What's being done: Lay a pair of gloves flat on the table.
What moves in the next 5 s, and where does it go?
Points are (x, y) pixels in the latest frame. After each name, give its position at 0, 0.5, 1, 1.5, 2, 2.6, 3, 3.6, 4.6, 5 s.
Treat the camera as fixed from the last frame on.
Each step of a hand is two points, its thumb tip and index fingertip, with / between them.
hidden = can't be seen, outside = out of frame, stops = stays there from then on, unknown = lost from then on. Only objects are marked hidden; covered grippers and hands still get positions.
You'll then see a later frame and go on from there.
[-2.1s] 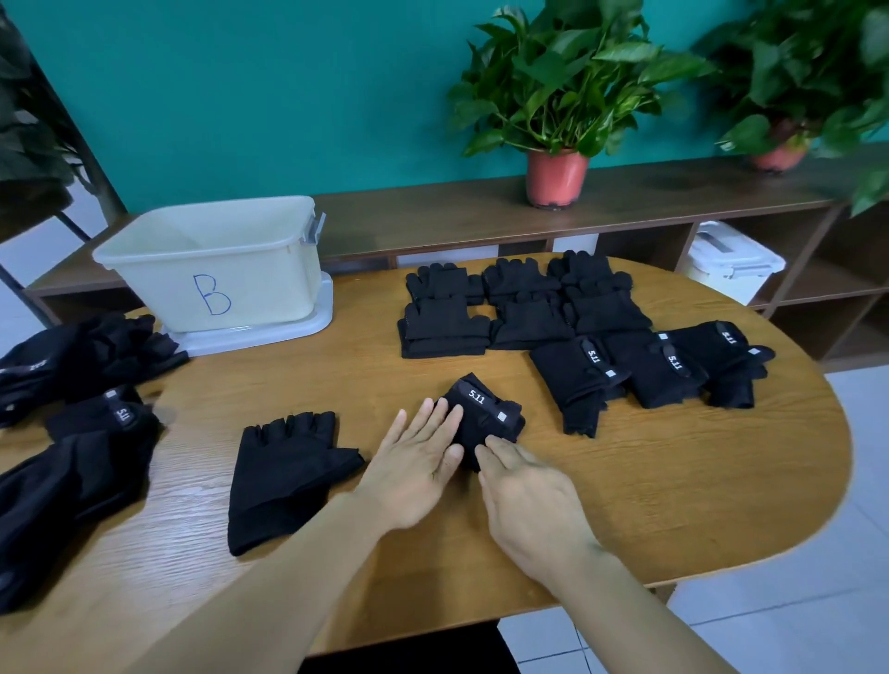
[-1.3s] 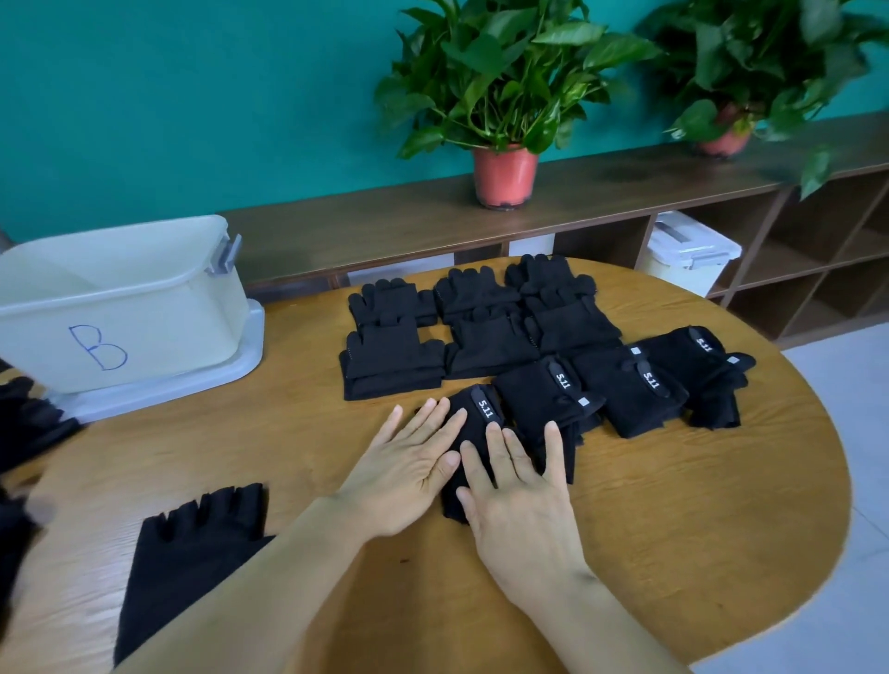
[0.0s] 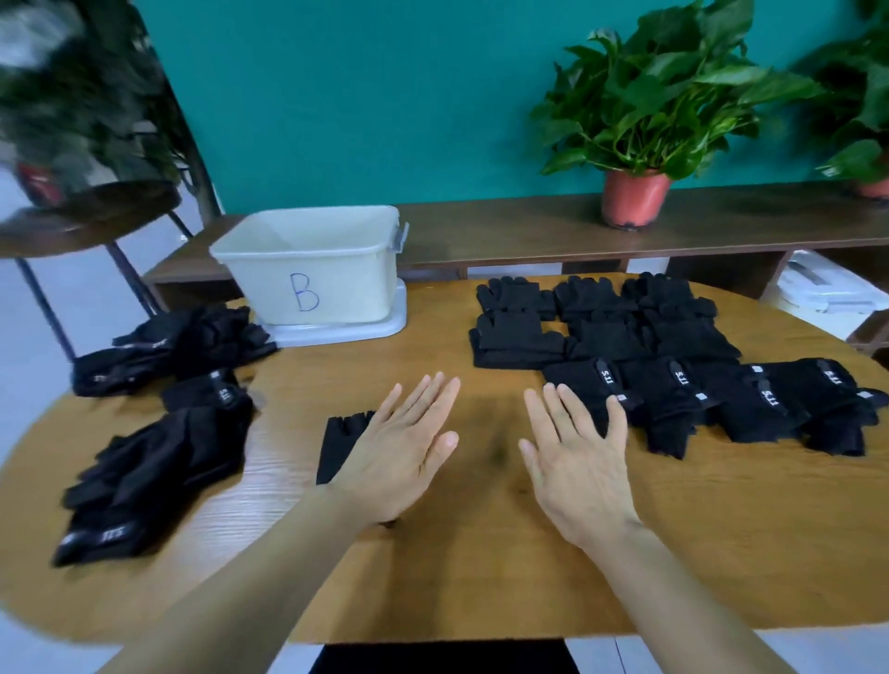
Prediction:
black fingerless glove: (343, 445) (341, 469) (414, 438) stops
black fingerless glove: (211, 406) (211, 406) (211, 406) (211, 406) (211, 406) (187, 427) (181, 428) (185, 352) (238, 339) (306, 342)
left hand: (454, 430)/(456, 376) (315, 476)/(318, 422) (393, 465)/(396, 422) (259, 460)/(262, 402) (127, 436)/(151, 395) (141, 400)/(156, 391) (91, 380)/(129, 334) (127, 317)/(135, 310) (207, 299)/(207, 271) (258, 277)/(281, 279)
right hand: (528, 436)/(539, 402) (326, 469)/(348, 418) (403, 451)/(419, 409) (309, 439)/(319, 391) (187, 435)/(203, 407) (183, 402)/(183, 401) (152, 347)/(139, 351) (173, 285)/(157, 298) (238, 299)/(241, 313) (312, 308)/(316, 323)

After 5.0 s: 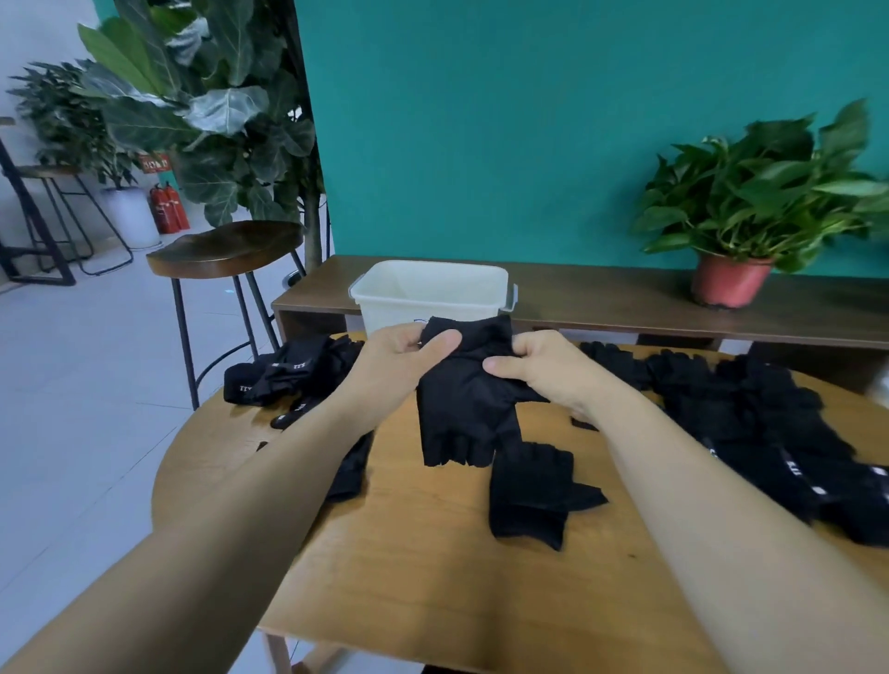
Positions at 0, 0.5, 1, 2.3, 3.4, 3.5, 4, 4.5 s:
black fingerless glove: (467, 389) (530, 387) (545, 383) (527, 480) (520, 480) (520, 480) (520, 480) (517, 486)
left hand: (452, 333)/(463, 335) (503, 379)/(515, 356) (522, 368)/(533, 360) (481, 511)/(500, 498) (525, 486)/(512, 438) (522, 486)/(510, 437) (494, 483)/(475, 432) (508, 535)/(506, 485)
right hand: (482, 362)/(484, 375) (546, 362)/(546, 374) (564, 374)/(577, 379) (579, 498)/(557, 478) (527, 477)/(533, 442) (537, 480)/(535, 441) (549, 469)/(560, 430) (534, 526)/(549, 469)

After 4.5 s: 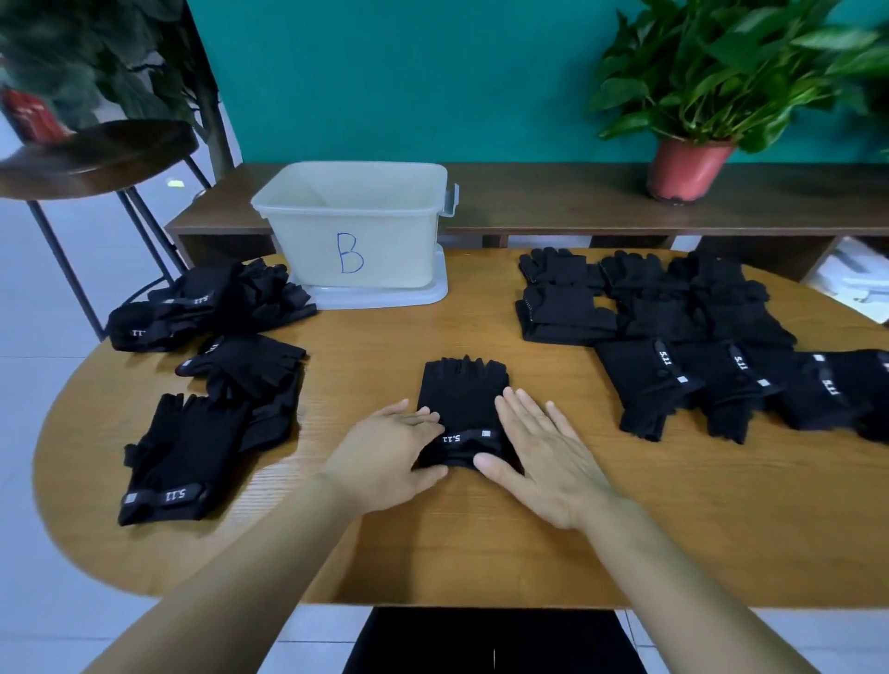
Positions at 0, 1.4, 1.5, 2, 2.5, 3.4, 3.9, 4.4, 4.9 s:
black fingerless glove: hidden (480, 412) (483, 410) (482, 408) (507, 419) (535, 420) (563, 384) (576, 381) (575, 366)
black fingerless glove: (463, 410) (478, 400) (481, 398) (478, 399) (507, 412) (532, 412) (563, 377) (576, 373) (577, 361)
left hand: (454, 462)/(451, 410) (452, 400)/(425, 380) (447, 396)/(426, 374) (473, 431)/(468, 380) (495, 449)/(490, 399) (538, 433)/(521, 391) (555, 381)/(545, 368) (584, 380)/(580, 345) (586, 375)/(580, 339)
right hand: (479, 452)/(496, 389) (511, 397)/(529, 383) (513, 401)/(547, 373) (511, 439)/(482, 388) (527, 499)/(515, 479) (550, 474)/(544, 456) (583, 420)/(575, 401) (592, 419)/(589, 390) (598, 416)/(593, 389)

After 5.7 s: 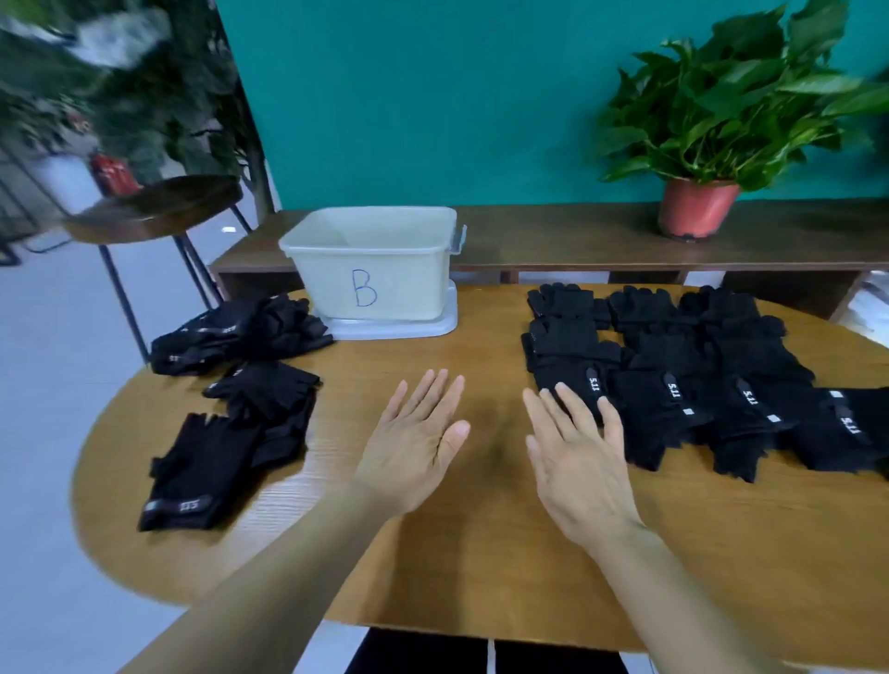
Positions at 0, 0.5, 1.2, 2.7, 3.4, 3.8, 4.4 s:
black fingerless glove: (267, 389) (267, 389) (267, 389) (325, 325) (418, 354) (412, 332) (445, 396)
left hand: (464, 423)/(460, 372) (241, 433)/(245, 386) (259, 425)/(256, 393) (288, 312)/(288, 299) (386, 299)/(388, 307) (419, 300)/(432, 296) (409, 371)/(430, 354)
right hand: (538, 433)/(535, 398) (352, 429)/(357, 399) (277, 437)/(284, 422) (344, 312)/(347, 320) (423, 292)/(434, 320) (414, 350)/(403, 301) (463, 349)/(451, 342)

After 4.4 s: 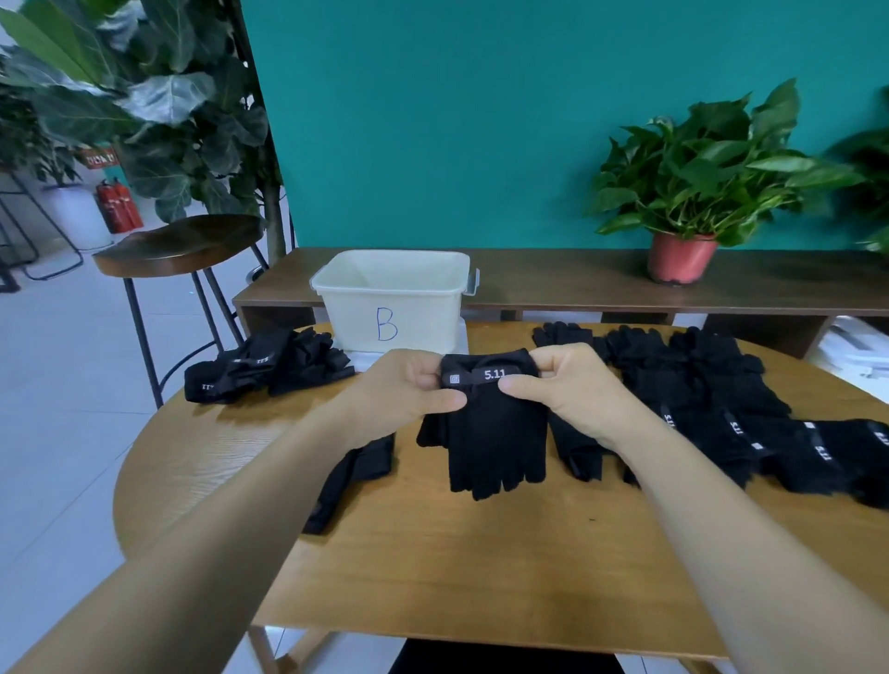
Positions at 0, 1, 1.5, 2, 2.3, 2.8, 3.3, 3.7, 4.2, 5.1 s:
black fingerless glove: (492, 421) (478, 477) (467, 482) stops
black fingerless glove: (328, 500) (328, 500) (328, 500) (328, 500) (328, 500) (305, 469) (264, 389) (299, 355) (338, 336) (469, 364)
left hand: (456, 400)/(476, 386) (465, 477)/(472, 431) (469, 493)/(447, 439) (372, 473)/(358, 424) (274, 478)/(283, 460) (271, 523)/(287, 482) (252, 360)/(265, 365) (286, 330)/(303, 309) (320, 331)/(335, 302) (440, 364)/(457, 344)
right hand: (503, 382)/(493, 376) (485, 461)/(490, 429) (472, 478)/(501, 437) (456, 449)/(474, 405) (352, 490)/(351, 443) (311, 508)/(315, 496) (294, 357)/(294, 370) (311, 298)/(329, 321) (339, 310)/(343, 309) (479, 343)/(473, 341)

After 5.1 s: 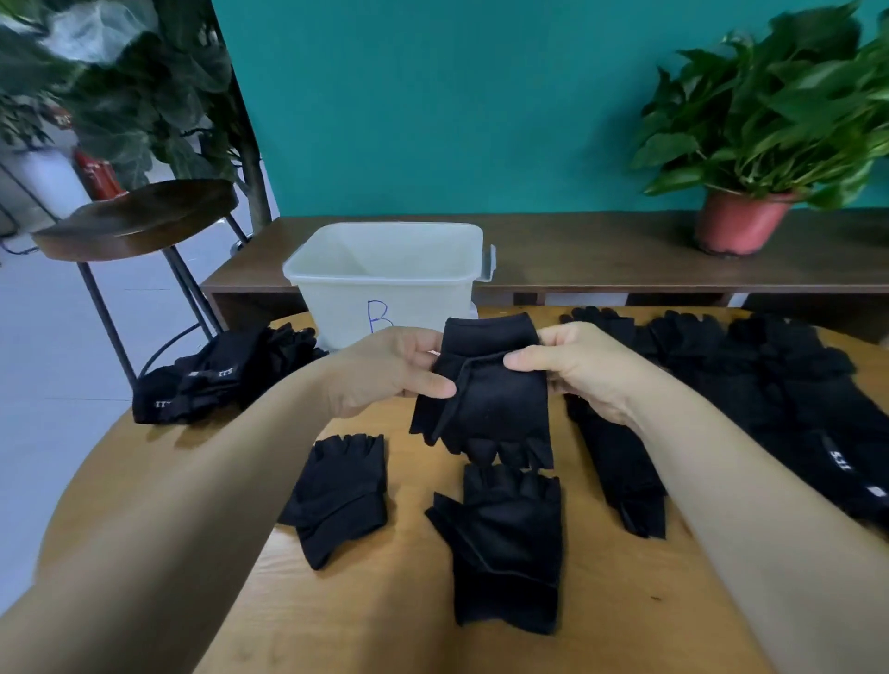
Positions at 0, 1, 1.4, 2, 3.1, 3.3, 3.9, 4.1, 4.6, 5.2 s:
black fingerless glove: (506, 545) (506, 545) (506, 545) (506, 545) (506, 545) (506, 545) (515, 622) (514, 613) (518, 536) (513, 512)
black fingerless glove: (490, 389) (504, 476) (503, 518) (507, 526) (499, 527) (499, 527) (508, 529) (510, 547) (514, 535) (509, 518)
left hand: (452, 391)/(472, 357) (458, 479)/(474, 445) (438, 545)/(469, 526) (444, 538)/(479, 520) (497, 518)/(459, 453) (466, 511)/(427, 450) (469, 617)/(485, 567) (475, 611)/(490, 573) (488, 533)/(477, 520) (478, 493)/(464, 490)
right hand: (503, 359)/(495, 355) (530, 466)/(528, 462) (551, 602)/(529, 556) (576, 600)/(540, 570) (508, 522)/(544, 471) (532, 521)/(562, 476) (532, 635)/(517, 534) (544, 623)/(526, 547) (554, 540)/(564, 565) (554, 503)/(566, 501)

